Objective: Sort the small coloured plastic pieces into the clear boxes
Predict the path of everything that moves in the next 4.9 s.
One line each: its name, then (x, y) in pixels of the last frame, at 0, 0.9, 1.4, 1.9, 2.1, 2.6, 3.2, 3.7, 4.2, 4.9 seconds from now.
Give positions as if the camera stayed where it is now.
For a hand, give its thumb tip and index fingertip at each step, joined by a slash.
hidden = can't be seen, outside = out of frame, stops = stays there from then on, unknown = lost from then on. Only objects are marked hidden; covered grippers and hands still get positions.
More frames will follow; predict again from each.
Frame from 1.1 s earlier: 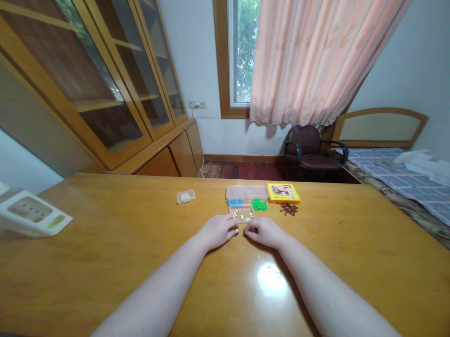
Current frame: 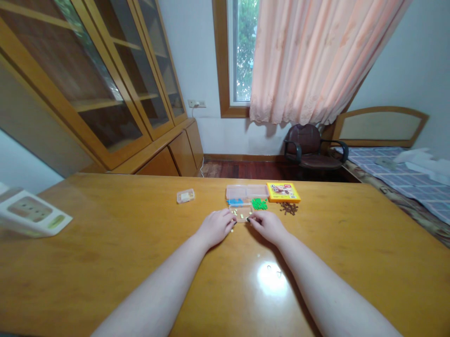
left hand: (233, 223)/(235, 222) (234, 230)/(234, 231) (234, 218)/(235, 206) (225, 228)/(227, 226) (224, 232)/(226, 231) (221, 226)/(221, 228) (227, 224)/(228, 224) (231, 213)/(233, 211) (237, 230)/(224, 195) (237, 228)/(234, 201)
right hand: (250, 220)/(250, 223) (252, 228)/(251, 229) (253, 218)/(251, 219) (255, 214)/(252, 213) (255, 215)/(249, 212) (255, 216)/(249, 214) (254, 216)/(249, 214) (252, 218)/(247, 218) (250, 227)/(245, 228) (256, 214)/(250, 210)

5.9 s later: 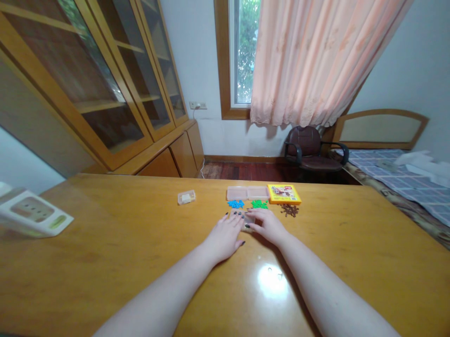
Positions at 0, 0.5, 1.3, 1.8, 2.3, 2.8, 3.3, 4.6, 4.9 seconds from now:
clear plastic box with pale yellow pieces: (243, 222) (242, 222) (209, 203) (210, 195) stops
clear hinged plastic box: (237, 194) (237, 194) (237, 194) (237, 194) (238, 193) (237, 200) (242, 220) (243, 215) (243, 215)
pile of small blue plastic pieces: (236, 204) (236, 204) (236, 204) (236, 204) (236, 204) (241, 209) (243, 233) stops
left hand: (243, 240)/(247, 221) (250, 247)/(248, 221) (223, 218)/(214, 202) (223, 211)/(214, 198) (245, 216)/(242, 200) (247, 218)/(242, 200) (254, 250)/(249, 224) (262, 264)/(262, 236) (256, 264)/(252, 237)
right hand: (249, 225)/(245, 215) (248, 225)/(244, 215) (251, 221)/(247, 216) (251, 221)/(246, 218) (255, 215)/(250, 211) (257, 214)/(251, 210) (258, 211)/(257, 217) (257, 210)/(252, 210) (257, 211)/(252, 210)

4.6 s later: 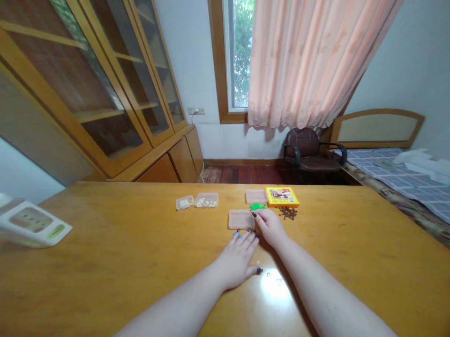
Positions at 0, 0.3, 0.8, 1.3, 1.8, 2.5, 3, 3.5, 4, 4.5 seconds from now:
pile of small blue plastic pieces: (239, 237) (238, 238) (239, 249) stops
left hand: (262, 269)/(260, 240) (255, 269)/(251, 241) (234, 229)/(227, 206) (236, 229)/(231, 210) (243, 234)/(236, 213) (241, 227)/(232, 207) (243, 235)/(236, 206) (237, 225)/(232, 213) (238, 224)/(238, 217) (235, 219)/(233, 207)
right hand: (255, 214)/(250, 214) (255, 215)/(250, 214) (246, 231)/(246, 210) (246, 229)/(245, 214) (247, 233)/(243, 217) (250, 224)/(244, 212) (259, 213)/(257, 207) (258, 214)/(255, 202) (252, 218)/(256, 198) (254, 217)/(250, 204)

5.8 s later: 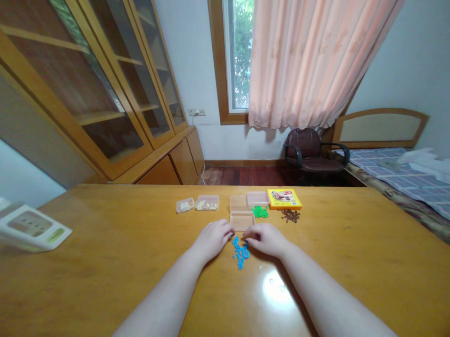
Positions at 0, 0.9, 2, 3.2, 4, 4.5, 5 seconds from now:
right hand: (248, 240)/(244, 239) (253, 223)/(249, 221) (246, 242)/(242, 243) (243, 248)/(240, 251) (250, 226)/(247, 228) (247, 232)/(243, 234) (243, 246)/(235, 245)

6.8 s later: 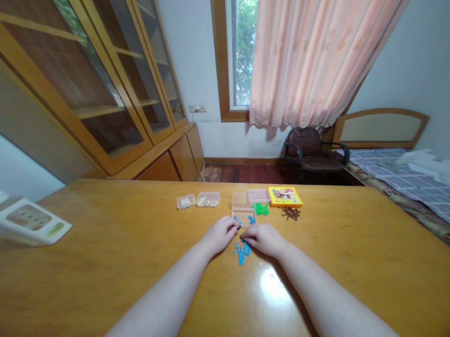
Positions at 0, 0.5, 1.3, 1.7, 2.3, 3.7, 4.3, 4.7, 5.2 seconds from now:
left hand: (237, 227)/(238, 231) (233, 224)/(235, 223) (235, 237)/(236, 237) (236, 239)/(236, 240) (235, 238)/(234, 239) (234, 226)/(236, 224) (238, 242)/(238, 242) (237, 253)/(236, 242) (237, 241)/(234, 241)
right hand: (245, 239)/(241, 240) (248, 237)/(245, 241) (251, 229)/(247, 229) (248, 243)/(242, 244) (248, 239)/(243, 239) (246, 239)/(243, 240) (254, 219)/(252, 218) (252, 234)/(249, 232) (250, 233)/(249, 235)

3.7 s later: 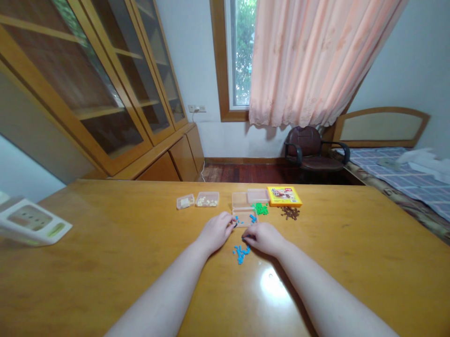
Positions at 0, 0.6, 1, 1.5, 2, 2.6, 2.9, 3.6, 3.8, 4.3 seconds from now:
left hand: (233, 225)/(235, 224) (237, 242)/(237, 241) (236, 253)/(235, 242) (237, 241)/(233, 241) (233, 239)/(232, 240) (233, 226)/(234, 228) (229, 228)/(230, 228) (228, 227)/(227, 229) (230, 220)/(230, 222) (238, 244)/(241, 242)
right hand: (246, 239)/(242, 240) (254, 219)/(251, 218) (251, 234)/(248, 232) (249, 233)/(248, 235) (251, 226)/(246, 225) (245, 242)/(237, 241) (246, 239)/(245, 241) (246, 238)/(245, 240) (247, 238)/(249, 243) (253, 221)/(249, 220)

